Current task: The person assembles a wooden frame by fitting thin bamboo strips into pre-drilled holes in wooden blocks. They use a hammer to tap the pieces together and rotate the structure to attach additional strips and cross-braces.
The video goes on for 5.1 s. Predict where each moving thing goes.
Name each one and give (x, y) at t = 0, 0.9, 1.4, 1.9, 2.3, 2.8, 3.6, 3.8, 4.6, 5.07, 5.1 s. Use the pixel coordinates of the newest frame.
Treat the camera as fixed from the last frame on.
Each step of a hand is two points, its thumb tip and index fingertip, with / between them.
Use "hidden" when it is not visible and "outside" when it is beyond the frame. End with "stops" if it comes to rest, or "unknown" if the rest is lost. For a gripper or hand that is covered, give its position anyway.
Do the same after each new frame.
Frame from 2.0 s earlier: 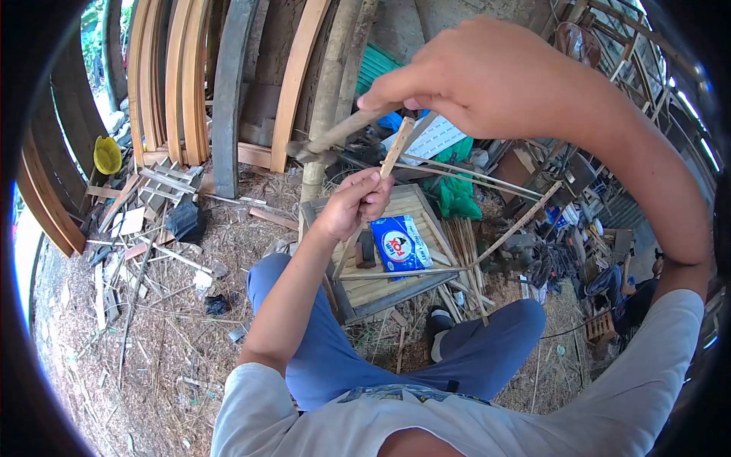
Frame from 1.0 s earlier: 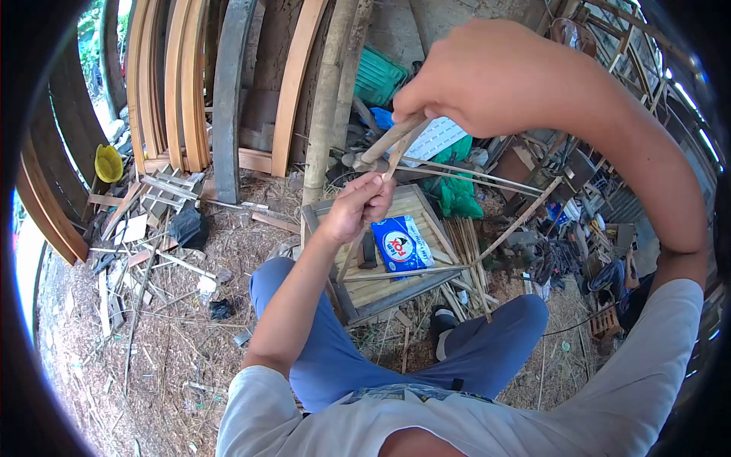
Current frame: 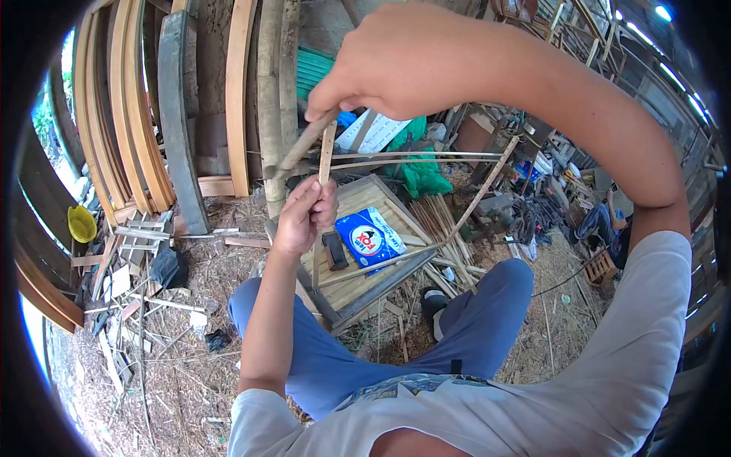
wooden-handled hammer: (305, 142) (287, 137) (310, 148) (379, 154) (408, 230) (383, 238) stops
wood and bamboo strip frame: (413, 160) (414, 161) (414, 159) (399, 161) (410, 164) (418, 165) (442, 157) (443, 157) (439, 166) (419, 171) (418, 170)
left hand: (317, 182)/(326, 196) (317, 181)/(328, 195) (318, 182)/(327, 195) (316, 186)/(328, 196) (309, 172)/(325, 205) (301, 174)/(319, 204) (298, 167)/(317, 189) (273, 172)/(297, 180) (291, 167)/(300, 179) (283, 170)/(294, 187) (279, 170)/(293, 187)
right hand: (357, 97)/(336, 106) (354, 95)/(323, 102) (366, 102)/(333, 114) (435, 149)/(416, 135) (436, 239)/(435, 231) (425, 213)/(419, 207) (511, 162)/(503, 162) (516, 164)/(504, 161) (511, 163)/(498, 172) (505, 167)/(492, 174) (505, 167)/(492, 173)

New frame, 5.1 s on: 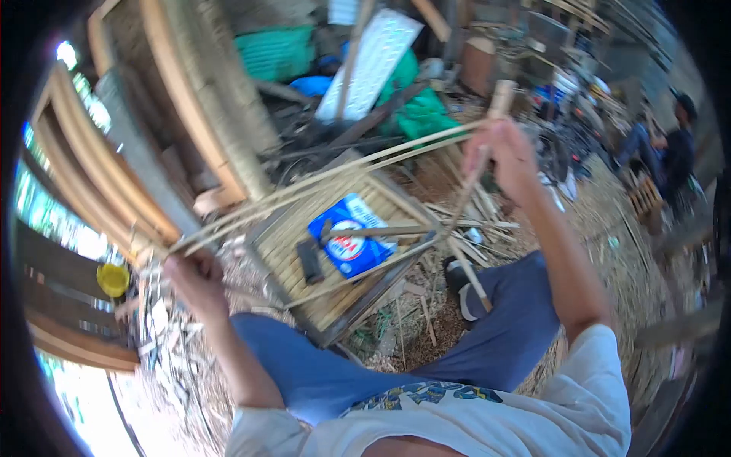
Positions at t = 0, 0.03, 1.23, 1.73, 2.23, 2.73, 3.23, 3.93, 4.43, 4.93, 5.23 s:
wood and bamboo strip frame: (326, 183) (323, 182) (360, 188) (376, 188) (313, 211) (319, 206) (326, 200) (328, 198) (369, 173) (358, 154) (339, 142)
left hand: (166, 252)/(195, 254) (165, 252)/(194, 255) (191, 290)/(219, 306) (156, 257)/(176, 253) (99, 293)/(182, 255) (106, 254)/(194, 257) (110, 249)/(186, 258) (112, 238)/(186, 256) (113, 246)/(178, 206) (214, 217)/(219, 213) (217, 192)/(223, 189)
right hand: (495, 120)/(476, 133) (495, 119)/(476, 133) (544, 99)/(496, 115) (526, 76)/(507, 104) (545, 73)/(523, 112) (534, 71)/(529, 114) (527, 73)/(529, 114) (516, 77)/(527, 113) (544, 78)/(522, 109) (498, 107)/(487, 113) (477, 101)/(465, 104)

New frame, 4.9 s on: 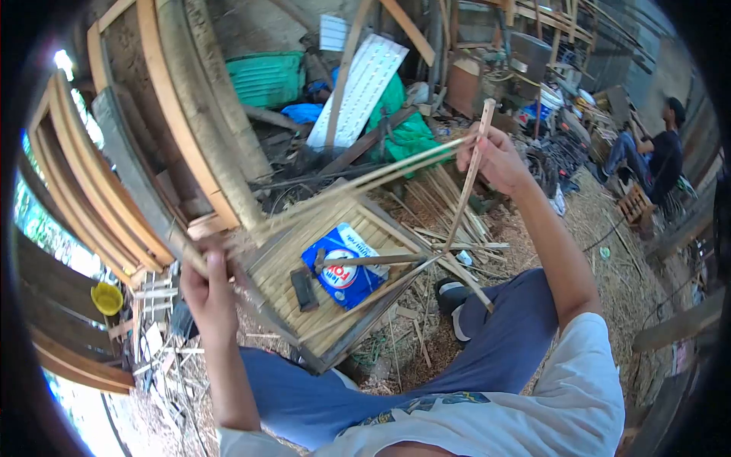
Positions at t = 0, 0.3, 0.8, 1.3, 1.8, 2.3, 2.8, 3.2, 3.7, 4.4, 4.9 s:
wood and bamboo strip frame: (348, 192) (330, 179) (321, 188) (311, 195) (314, 193) (313, 193) (315, 197) (327, 191) (331, 189) (295, 205) (268, 224)
left hand: (213, 251)/(218, 247) (215, 227)/(220, 223) (208, 242)/(209, 230) (203, 247)/(204, 243) (212, 246)/(205, 239) (214, 246)/(205, 237) (216, 248)/(207, 237) (221, 247)/(206, 234) (219, 246)/(206, 235) (213, 254)/(184, 233) (209, 256)/(199, 244)
right hand: (482, 138)/(471, 144) (462, 132)/(450, 135) (462, 132)/(450, 135) (456, 129)/(444, 132) (450, 134)/(446, 137) (453, 134)/(445, 133) (451, 134)/(445, 135) (453, 142)/(443, 134) (450, 141)/(442, 134) (402, 186)/(411, 145) (283, 230)/(264, 199)

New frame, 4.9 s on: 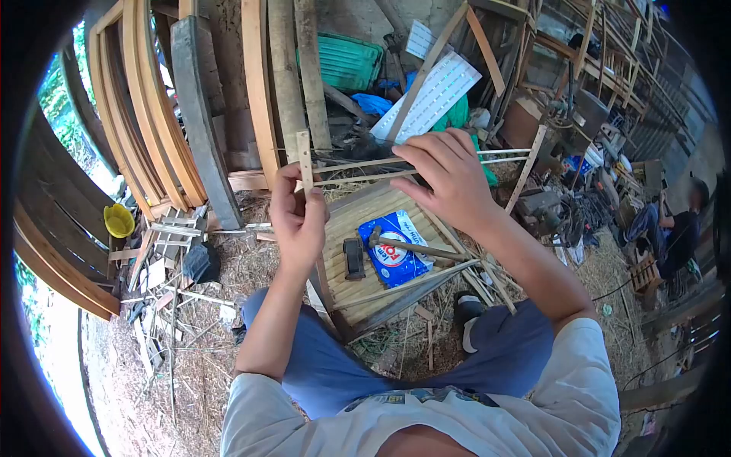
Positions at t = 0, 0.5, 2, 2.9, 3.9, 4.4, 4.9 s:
left hand: (316, 188)/(310, 173) (318, 181)/(315, 182) (302, 187)/(309, 179) (311, 200)/(310, 200) (286, 190)/(307, 196) (285, 191)/(314, 189) (285, 190)/(311, 197)
right hand: (403, 185)/(405, 152) (393, 182)/(396, 160) (420, 185)/(420, 173) (421, 183)/(416, 178) (430, 186)/(423, 177) stops

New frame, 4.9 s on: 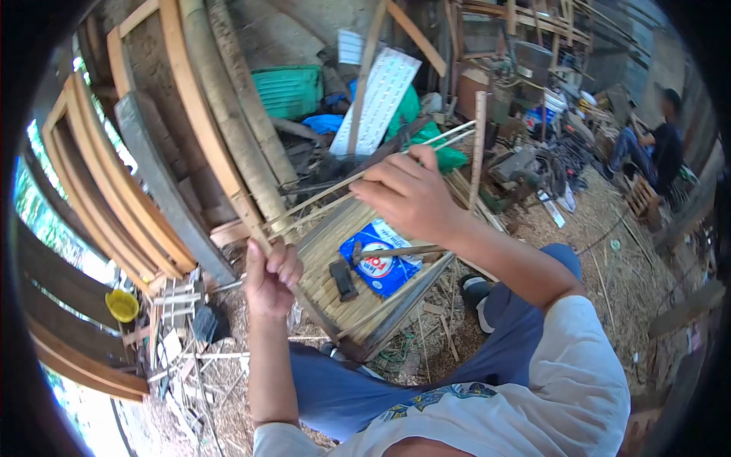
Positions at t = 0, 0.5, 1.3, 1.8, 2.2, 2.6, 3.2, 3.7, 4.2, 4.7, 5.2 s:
wood and bamboo strip frame: (349, 197) (353, 192) (361, 181) (357, 178) (355, 166) (347, 157) (309, 148) (319, 154) (330, 178) (325, 174) (336, 173)
left hand: (245, 241)/(270, 240) (237, 240)/(264, 222) (236, 238)/(248, 213) (230, 238)/(251, 210) (247, 228)/(251, 221) (248, 213)/(250, 214) (223, 223)/(216, 221) (232, 233)/(238, 218) (256, 214)/(262, 223) (244, 221)/(252, 217) (257, 218)/(264, 218)
right hand: (374, 198)/(366, 190) (382, 178)/(379, 160) (462, 159)/(464, 139) (468, 154)/(472, 133) (469, 184)/(470, 183) (466, 221)/(466, 219) (471, 235)/(469, 234) (474, 222)/(475, 217) (460, 235)/(459, 232) (456, 249)/(454, 244) (460, 250)/(464, 250)

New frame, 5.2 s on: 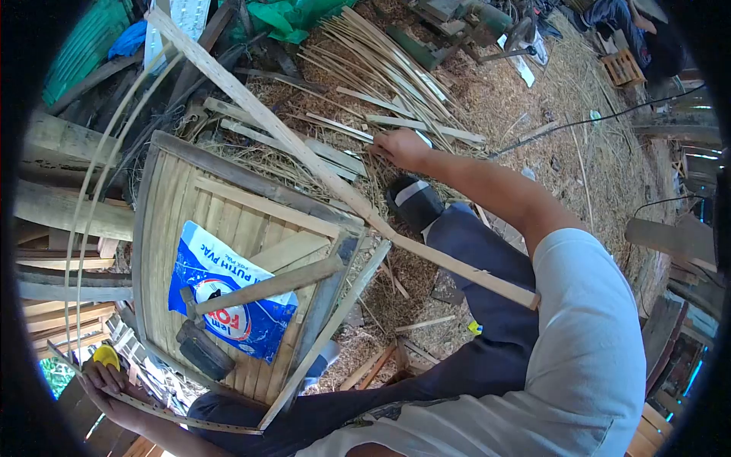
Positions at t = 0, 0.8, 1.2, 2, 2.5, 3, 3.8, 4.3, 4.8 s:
wood and bamboo strip frame: (112, 158) (106, 270) (105, 293) hidden hidden hidden hidden hidden hidden
thin bamboo strip: hidden (367, 313) (377, 309) outside hidden hidden outside hidden hidden
left hand: (87, 377)/(88, 365) (123, 401)/(111, 383) (125, 434)/(115, 418) unknown
right hand: (378, 150)/(383, 147) (375, 283)/(348, 284) (377, 280)/(372, 276) outside unknown

